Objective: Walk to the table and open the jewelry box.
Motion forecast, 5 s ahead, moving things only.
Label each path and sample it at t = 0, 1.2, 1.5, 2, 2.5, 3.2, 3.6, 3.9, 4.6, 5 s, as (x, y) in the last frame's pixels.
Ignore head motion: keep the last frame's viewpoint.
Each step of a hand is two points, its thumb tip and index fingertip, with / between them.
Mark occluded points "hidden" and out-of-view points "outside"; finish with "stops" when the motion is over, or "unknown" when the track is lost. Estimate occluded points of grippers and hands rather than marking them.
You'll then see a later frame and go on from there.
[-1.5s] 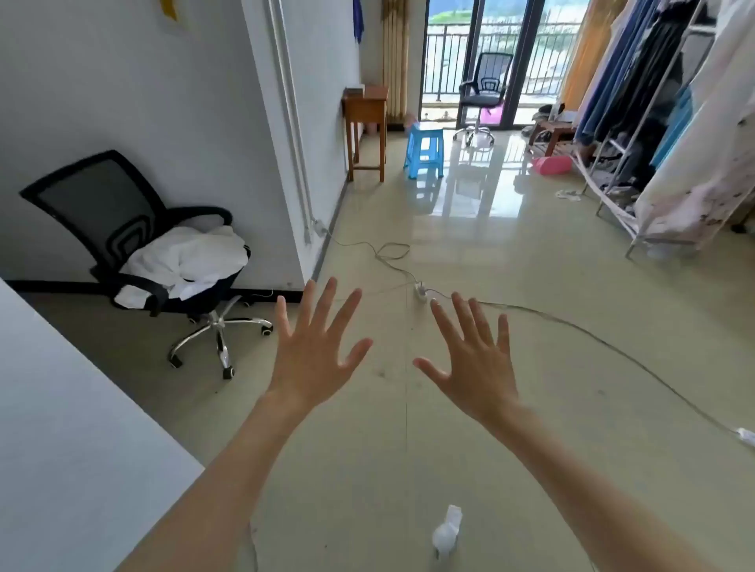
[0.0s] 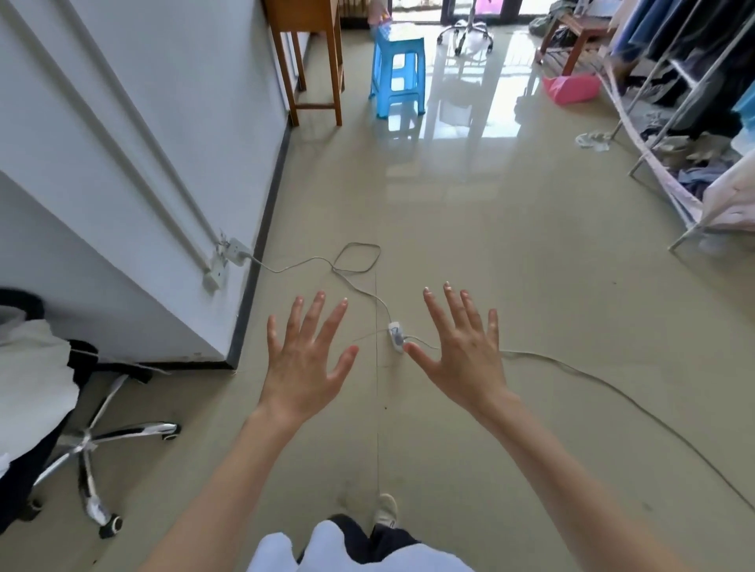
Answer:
left hand: (353, 348)/(341, 300) (414, 79)/(402, 72) (432, 33)/(418, 28) (430, 4)/(418, 1) outside outside outside outside outside outside
right hand: (406, 338)/(430, 283) (437, 79)/(446, 56) (449, 39)/(454, 20) (445, 4)/outside outside outside outside outside outside outside

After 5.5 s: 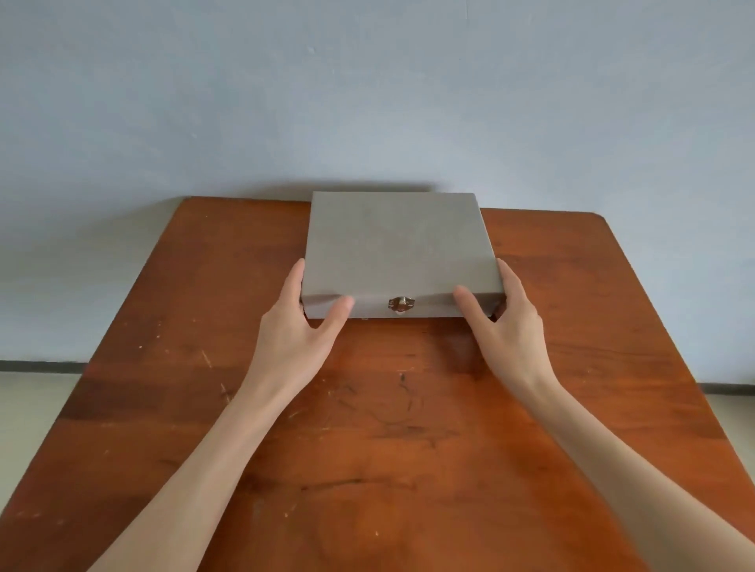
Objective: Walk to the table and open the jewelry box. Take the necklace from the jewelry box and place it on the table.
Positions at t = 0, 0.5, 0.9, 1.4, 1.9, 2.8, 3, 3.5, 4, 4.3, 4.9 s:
gray jewelry box: (399, 252) (413, 381) (409, 378) (409, 381) (410, 389) (412, 384) (411, 333) (415, 257) (421, 245) stops
brown cord necklace with round pendant: hidden hidden hidden hidden hidden hidden (363, 139) (363, 139) (363, 139) (363, 139) (361, 123)
left hand: (351, 297)/(314, 252) (360, 468)/(286, 382) (398, 465)/(358, 407) (400, 465)/(349, 411) (390, 461)/(343, 392) (327, 335)/(279, 288) (322, 240)/(286, 175) (325, 162)/(312, 95) (352, 151)/(361, 101) (350, 151)/(330, 122) (350, 88)/(351, 97)
right hand: (458, 285)/(492, 249) (486, 456)/(542, 390) (480, 461)/(539, 391) (480, 457)/(540, 393) (483, 460)/(540, 393) (557, 340)/(572, 296) (540, 231)/(565, 181) (505, 129)/(520, 95) (507, 126)/(527, 99) (493, 132)/(521, 103) (376, 120)/(382, 126)

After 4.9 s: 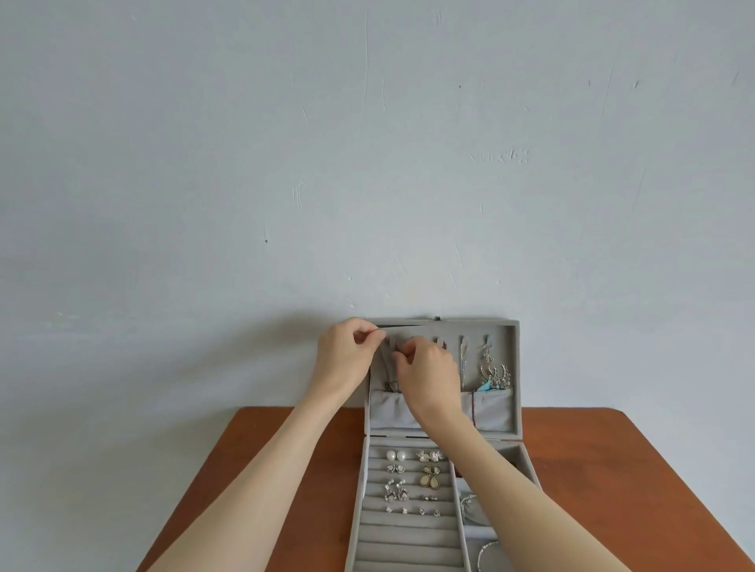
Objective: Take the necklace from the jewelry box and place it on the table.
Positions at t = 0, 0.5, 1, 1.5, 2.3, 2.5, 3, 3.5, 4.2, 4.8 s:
brown cord necklace with round pendant: (388, 360) (388, 323) (373, 319) (294, 361) (209, 428) (211, 420) (256, 408) (266, 417) (286, 426) (286, 426)
left hand: (379, 329)/(381, 334) (370, 308)/(374, 317) (357, 289)/(361, 300) (275, 319)/(281, 330) (193, 401)/(194, 423) (195, 389)/(206, 395) (256, 397)/(261, 397) (241, 407)/(244, 404) (277, 411)/(288, 401) (420, 372)/(412, 380)
right hand: (399, 347)/(405, 349) (404, 331)/(404, 339) (394, 340)/(396, 352) (361, 435)/(341, 435) (289, 446)/(282, 446) (248, 475)/(242, 463) (306, 432)/(300, 421) (339, 413)/(336, 415) (364, 404)/(358, 398) (439, 371)/(429, 371)

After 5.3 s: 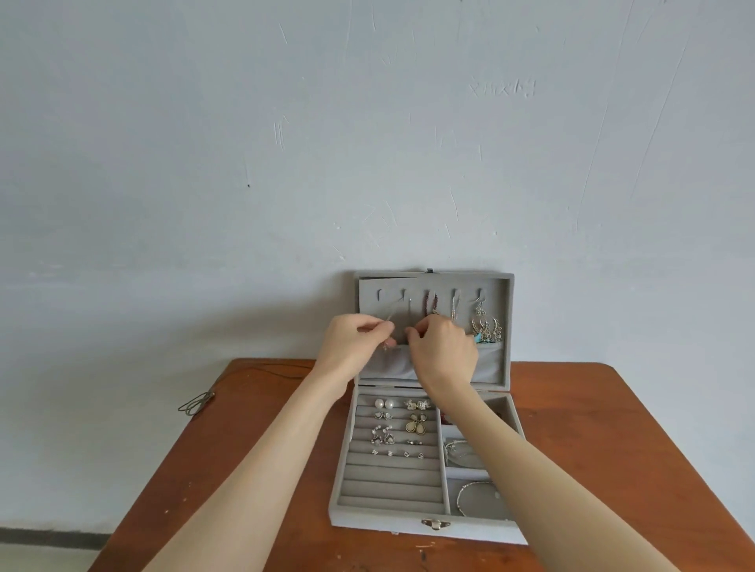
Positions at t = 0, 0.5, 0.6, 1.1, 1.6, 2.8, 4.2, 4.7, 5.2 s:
thin silver chain necklace: (401, 311) (405, 277) (398, 257) (280, 361) (253, 402) (266, 392) (274, 393) stops
dark red beaded necklace: (429, 304) (429, 304) (429, 304) (429, 304) (429, 304) (429, 304) (429, 304) (430, 351) (458, 291)
left hand: (390, 321)/(397, 330) (385, 253)/(391, 258) (373, 241)/(381, 245) (238, 340)/(238, 357) (205, 394)/(208, 399) (226, 386)/(235, 386) (412, 323)/(413, 318) (430, 286)/(428, 290) (450, 210)/(456, 215)
right hand: (414, 324)/(417, 329) (430, 277)/(429, 284) (430, 272)/(429, 280) (346, 368)/(337, 368) (321, 385)/(309, 388) (278, 417)/(311, 378) (454, 321)/(442, 310) (451, 310)/(440, 309) (462, 283)/(436, 307)

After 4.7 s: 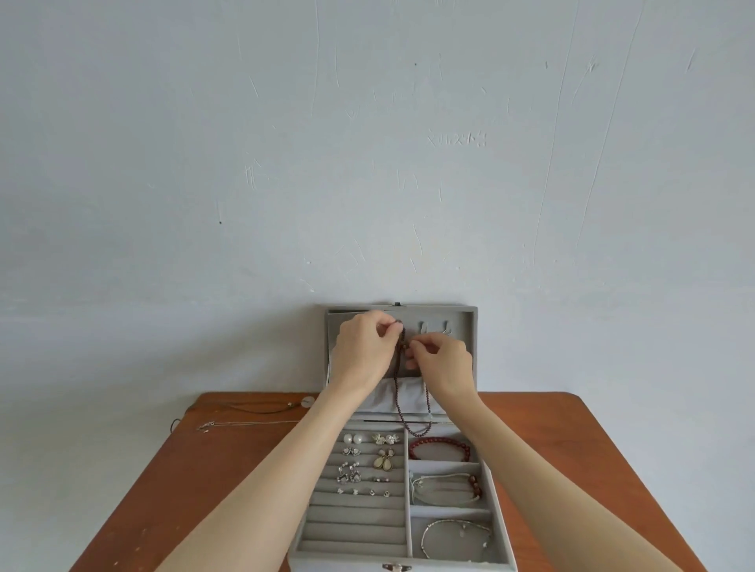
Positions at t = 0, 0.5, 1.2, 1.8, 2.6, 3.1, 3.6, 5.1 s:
dark red beaded necklace: (399, 383) (422, 325) (368, 316) (220, 443) (214, 471) (201, 477) (216, 465) (234, 464)
silver chain necklace with small pendant: (422, 328) (422, 328) (422, 328) (422, 328) (422, 328) (422, 328) (422, 328) (424, 344)
left hand: (397, 319)/(396, 322) (409, 249)/(415, 254) (337, 194)/(349, 203) (129, 376)/(130, 383) (163, 451)/(158, 443) (168, 459)/(175, 435) (200, 481)/(203, 442) (403, 353)/(411, 345)
right hand: (419, 342)/(409, 341) (425, 316)/(401, 341) (381, 376)/(376, 390) (332, 453)/(324, 459) (305, 429)/(297, 423) (249, 479)/(272, 431) (251, 470)/(281, 425) (431, 334)/(429, 343)

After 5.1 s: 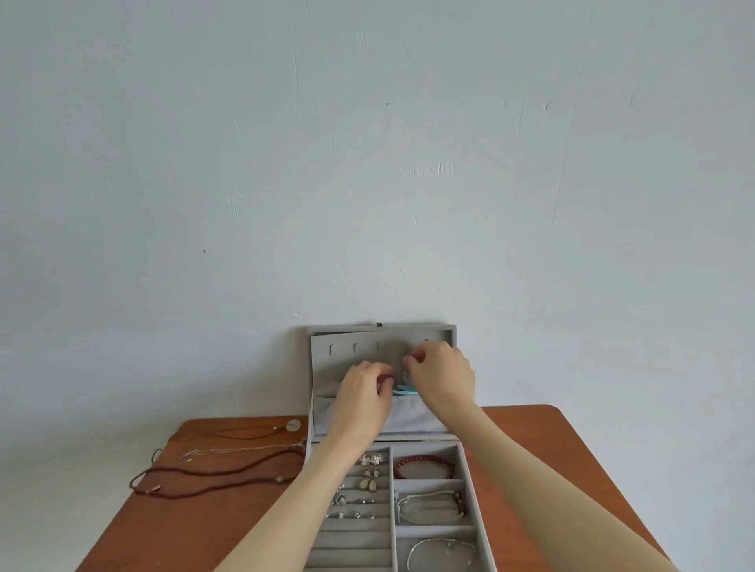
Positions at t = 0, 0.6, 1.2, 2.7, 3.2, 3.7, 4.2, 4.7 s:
silver chain necklace with small pendant: (406, 363) (410, 368) (398, 352) (293, 417) (283, 505) (290, 489) (184, 502) (194, 510)
left hand: (386, 373)/(394, 364) (384, 387)/(394, 379) (399, 327)/(404, 324) (298, 360)/(305, 381) (277, 486)/(272, 491) (291, 539)/(313, 462) (142, 474)/(142, 507) (145, 507)/(151, 517)
right hand: (412, 353)/(411, 362) (416, 345)/(413, 362) (385, 308)/(390, 317) (313, 435)/(283, 452) (282, 441)/(270, 466) (268, 434)/(260, 475) (255, 500)/(236, 525) (271, 459)/(250, 487)

